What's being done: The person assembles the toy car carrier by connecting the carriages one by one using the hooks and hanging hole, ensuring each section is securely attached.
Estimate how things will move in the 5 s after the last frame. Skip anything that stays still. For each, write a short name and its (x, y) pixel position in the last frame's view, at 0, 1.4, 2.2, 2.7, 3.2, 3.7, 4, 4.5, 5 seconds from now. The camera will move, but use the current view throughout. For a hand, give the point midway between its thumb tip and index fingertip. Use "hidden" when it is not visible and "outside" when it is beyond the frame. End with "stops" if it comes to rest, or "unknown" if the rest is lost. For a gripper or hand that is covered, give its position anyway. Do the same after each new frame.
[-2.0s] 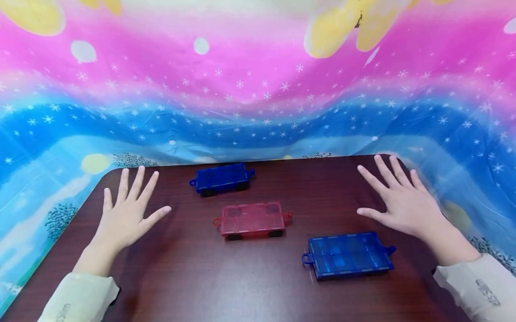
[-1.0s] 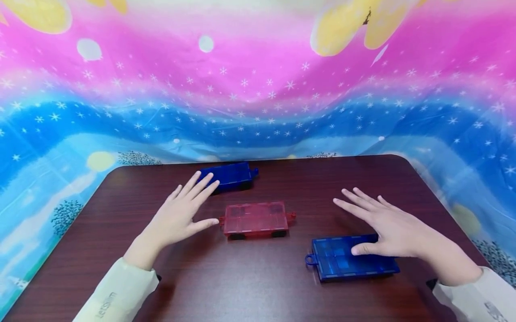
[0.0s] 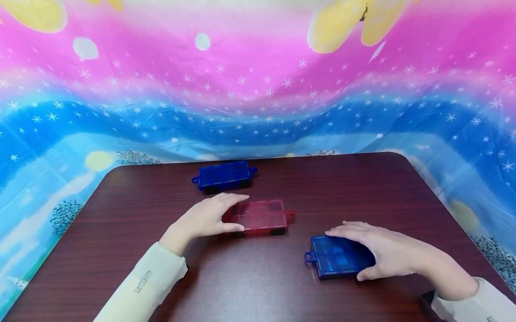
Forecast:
blue translucent toy carriage: (352, 254) (345, 242) (335, 224) (331, 216) stops
left hand: (248, 214) (247, 217) (247, 217) (247, 217) (247, 216) (247, 217) (247, 217) (228, 205) (214, 177)
right hand: (343, 256) (338, 243) (327, 223) (323, 215) (322, 212) (322, 213) (322, 210) (311, 202) (287, 203)

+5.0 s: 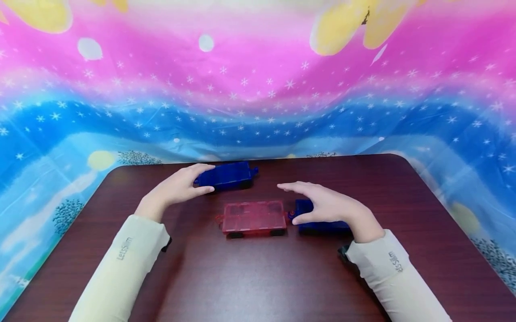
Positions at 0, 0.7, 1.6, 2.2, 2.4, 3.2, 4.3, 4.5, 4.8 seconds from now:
blue translucent toy carriage: (225, 176) (225, 176) (223, 179) (215, 179) (210, 181) (188, 193) (175, 219) (177, 223) (181, 225)
left hand: (216, 178) (225, 175) (224, 178) (213, 181) (209, 182) (185, 194) (173, 223) (175, 226) (178, 228)
right hand: (288, 204) (265, 215) (260, 222) (263, 220) (263, 220) stops

